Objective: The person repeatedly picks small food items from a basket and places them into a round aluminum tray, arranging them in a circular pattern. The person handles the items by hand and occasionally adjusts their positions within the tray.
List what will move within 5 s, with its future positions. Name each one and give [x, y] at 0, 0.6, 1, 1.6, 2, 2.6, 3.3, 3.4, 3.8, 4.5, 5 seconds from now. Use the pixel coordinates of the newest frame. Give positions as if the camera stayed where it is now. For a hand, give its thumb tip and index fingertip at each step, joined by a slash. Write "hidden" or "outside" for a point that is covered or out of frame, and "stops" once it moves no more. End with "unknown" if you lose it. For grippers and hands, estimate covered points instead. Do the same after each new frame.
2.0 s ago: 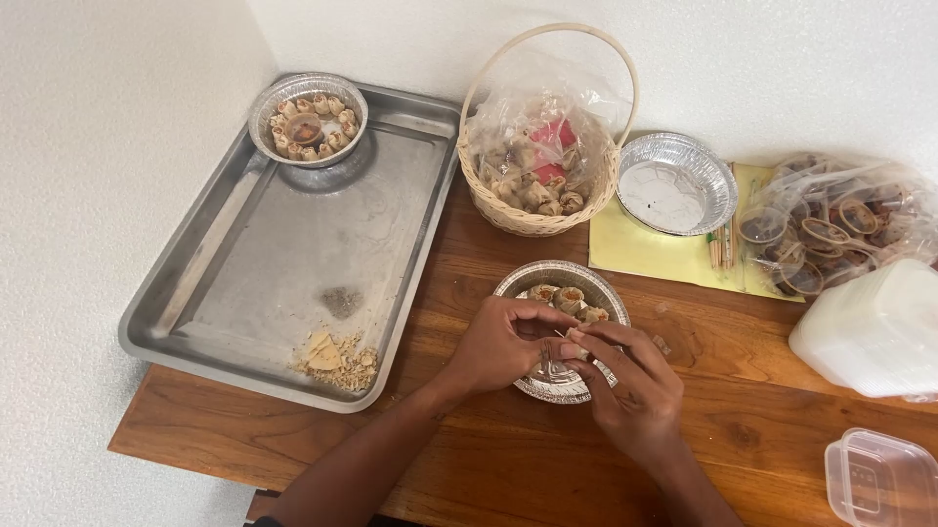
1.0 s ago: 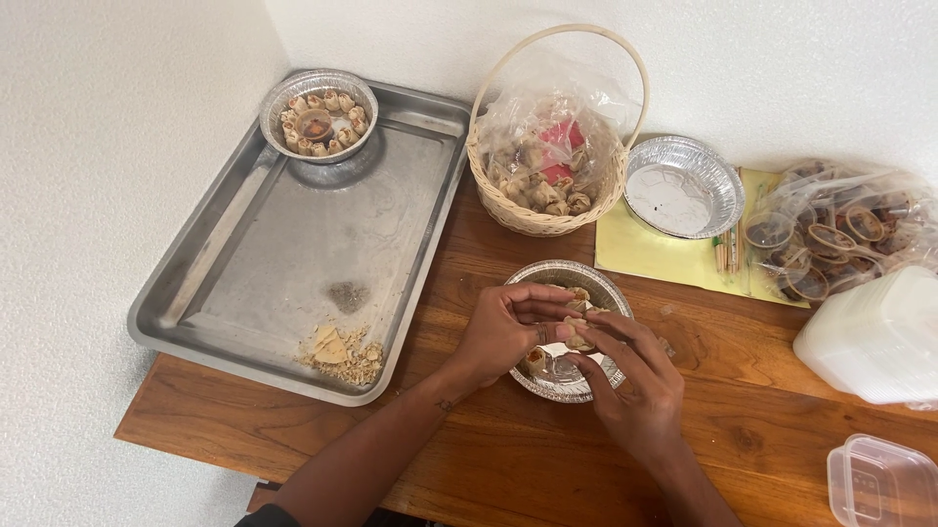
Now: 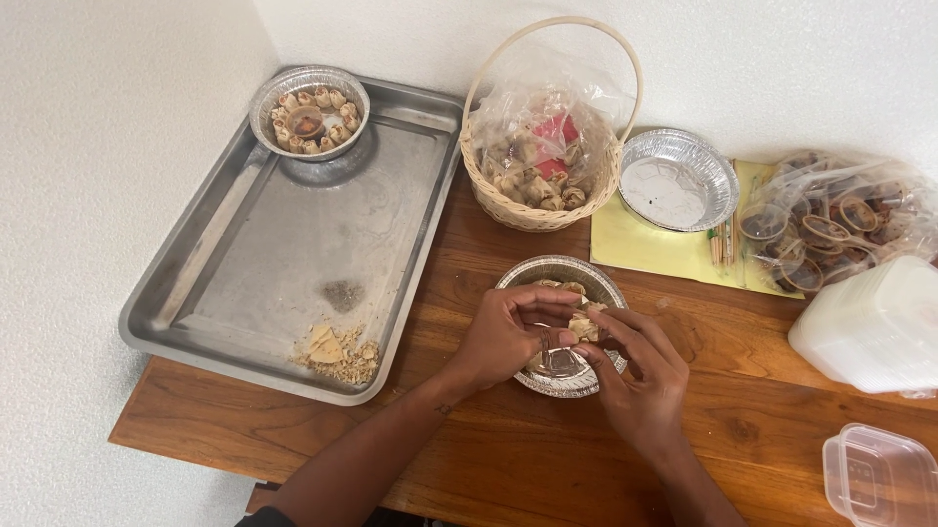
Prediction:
left hand: [579, 338]/[581, 301] [583, 343]/[581, 299] [583, 346]/[580, 301] [586, 349]/[583, 288] [587, 353]/[585, 287] [580, 343]/[584, 296] [576, 335]/[575, 290] [579, 342]/[573, 283] [582, 346]/[575, 295] [583, 341]/[578, 292] [583, 346]/[574, 284]

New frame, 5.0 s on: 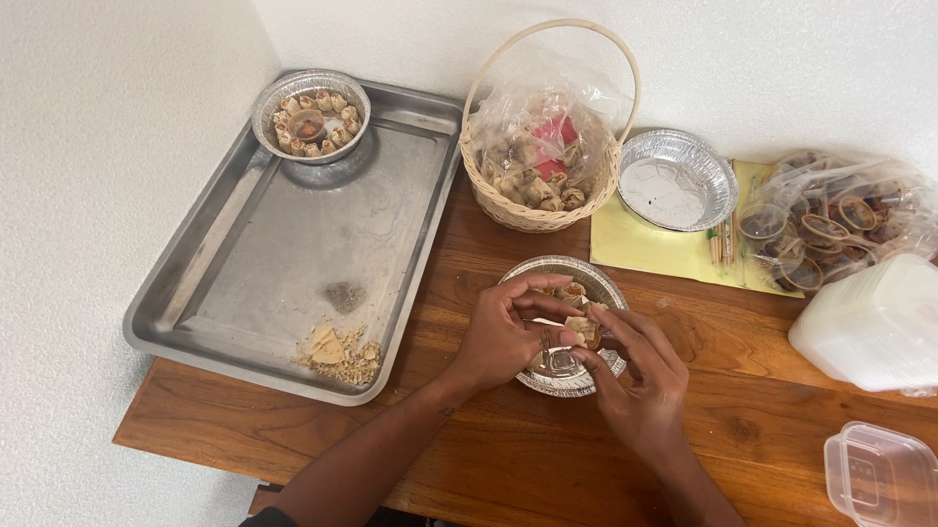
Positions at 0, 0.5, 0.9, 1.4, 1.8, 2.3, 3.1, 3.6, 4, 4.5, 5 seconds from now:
left hand: [581, 344]/[573, 283] [582, 349]/[575, 283] [579, 342]/[579, 286] [578, 344]/[578, 292] [581, 347]/[580, 293] [584, 353]/[577, 298] [580, 341]/[578, 295] [583, 345]/[572, 305] [586, 348]/[579, 301] [591, 358]/[570, 312] [588, 345]/[574, 305]

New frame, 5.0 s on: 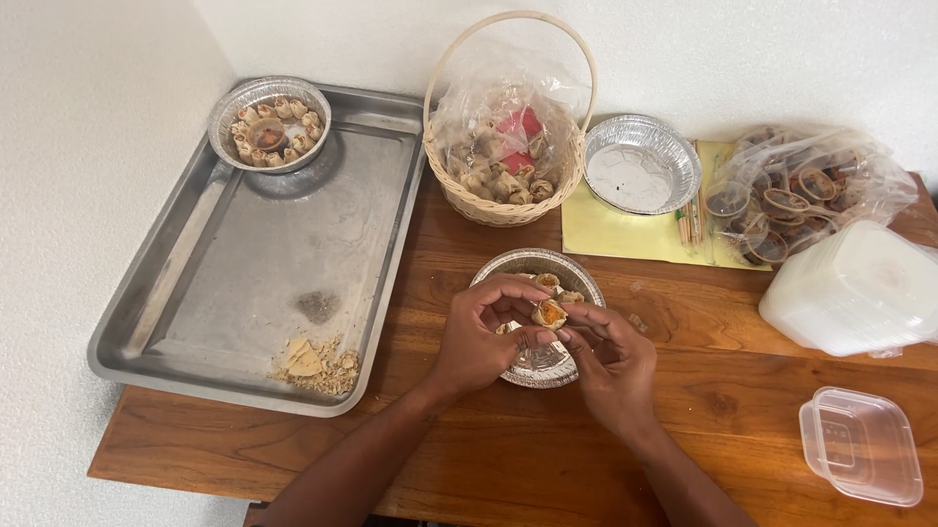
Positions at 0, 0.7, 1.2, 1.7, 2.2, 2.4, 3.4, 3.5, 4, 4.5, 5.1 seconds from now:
left hand: [558, 335]/[543, 296] [556, 321]/[540, 288] [551, 326]/[549, 292] [548, 324]/[554, 280] [554, 330]/[552, 301] [552, 328]/[546, 309] [555, 337]/[549, 301] [554, 342]/[547, 301] [559, 334]/[556, 295] stops
right hand: [561, 328]/[567, 302] [572, 332]/[561, 295] [555, 339]/[573, 295] [567, 339]/[569, 303] [574, 332]/[585, 294] [565, 334]/[572, 296] [563, 334]/[570, 303] [557, 340]/[565, 306] [570, 325]/[573, 290] [561, 329]/[565, 303] [552, 339]/[576, 299]

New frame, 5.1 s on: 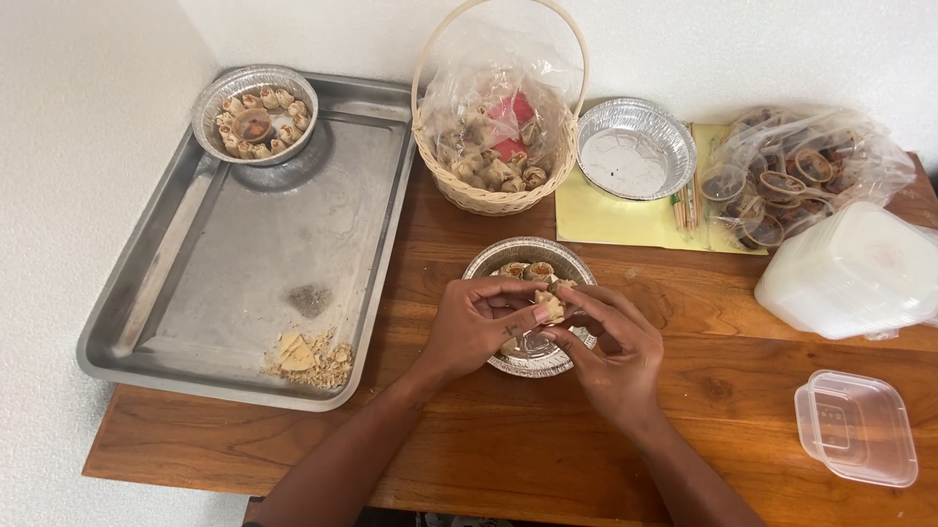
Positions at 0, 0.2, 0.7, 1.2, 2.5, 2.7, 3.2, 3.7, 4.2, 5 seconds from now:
right hand: [545, 329]/[568, 288] [548, 322]/[566, 288] [549, 322]/[560, 285] [560, 318]/[567, 290] [544, 325]/[551, 297] [549, 320]/[553, 295] [540, 321]/[546, 298] [547, 323]/[556, 294] [549, 323]/[558, 290] [555, 319]/[559, 293]

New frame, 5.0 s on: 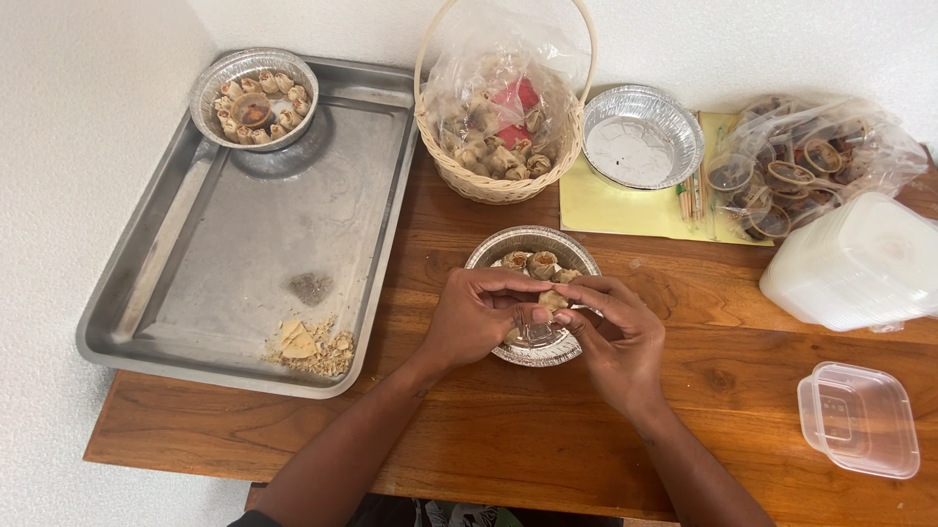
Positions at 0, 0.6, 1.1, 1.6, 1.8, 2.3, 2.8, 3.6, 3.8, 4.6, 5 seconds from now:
small dumpling with orange filling: [553, 302] [557, 296] [545, 293] [535, 289] [533, 287] [539, 288] [553, 294] [546, 309] [544, 313] [544, 320] [544, 323]
left hand: [550, 314]/[549, 280] [553, 312]/[549, 276] [553, 313]/[548, 284] [541, 288]/[539, 262] [537, 286]/[534, 262] [550, 297]/[541, 268] [560, 304]/[549, 280] [516, 255]/[514, 255] [515, 253]/[514, 255] stops
right hand: [560, 307]/[564, 281] [558, 308]/[566, 276] [541, 316]/[560, 285] [541, 316]/[552, 297] [543, 312]/[549, 293] [544, 313]/[557, 293] [552, 307]/[579, 281] [551, 321]/[547, 288] [548, 324]/[542, 294] [516, 319]/[507, 309] [547, 302]/[555, 285]

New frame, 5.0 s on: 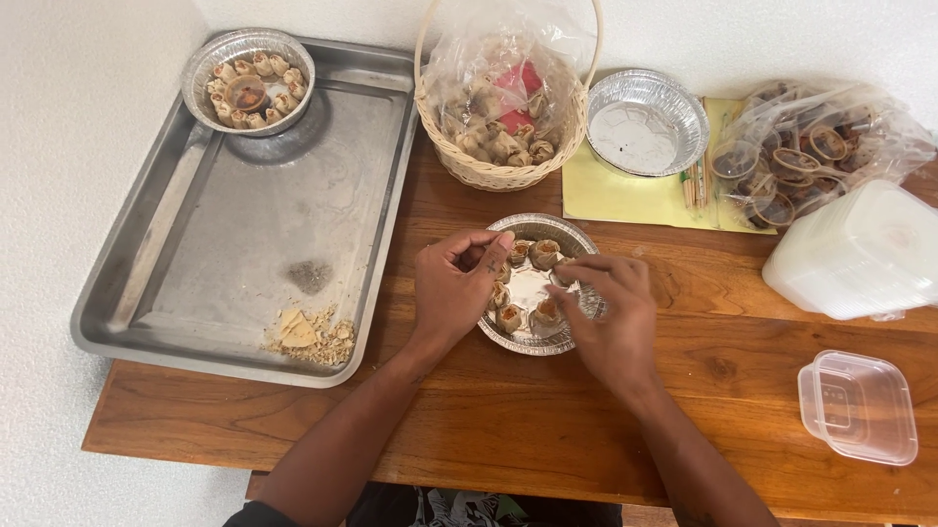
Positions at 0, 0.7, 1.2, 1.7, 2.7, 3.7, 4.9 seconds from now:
left hand: [511, 238]/[511, 239] [511, 241]/[511, 241] [516, 243]/[514, 244] [518, 242]/[516, 242] [430, 213]/[378, 237] [479, 219]/[477, 220] [482, 219]/[484, 218]
right hand: [550, 290]/[558, 274] [580, 280]/[560, 305] [572, 292]/[562, 321] [538, 309]/[575, 345] [404, 248]/[378, 240] [298, 310]/[276, 316] [544, 337]/[534, 315]

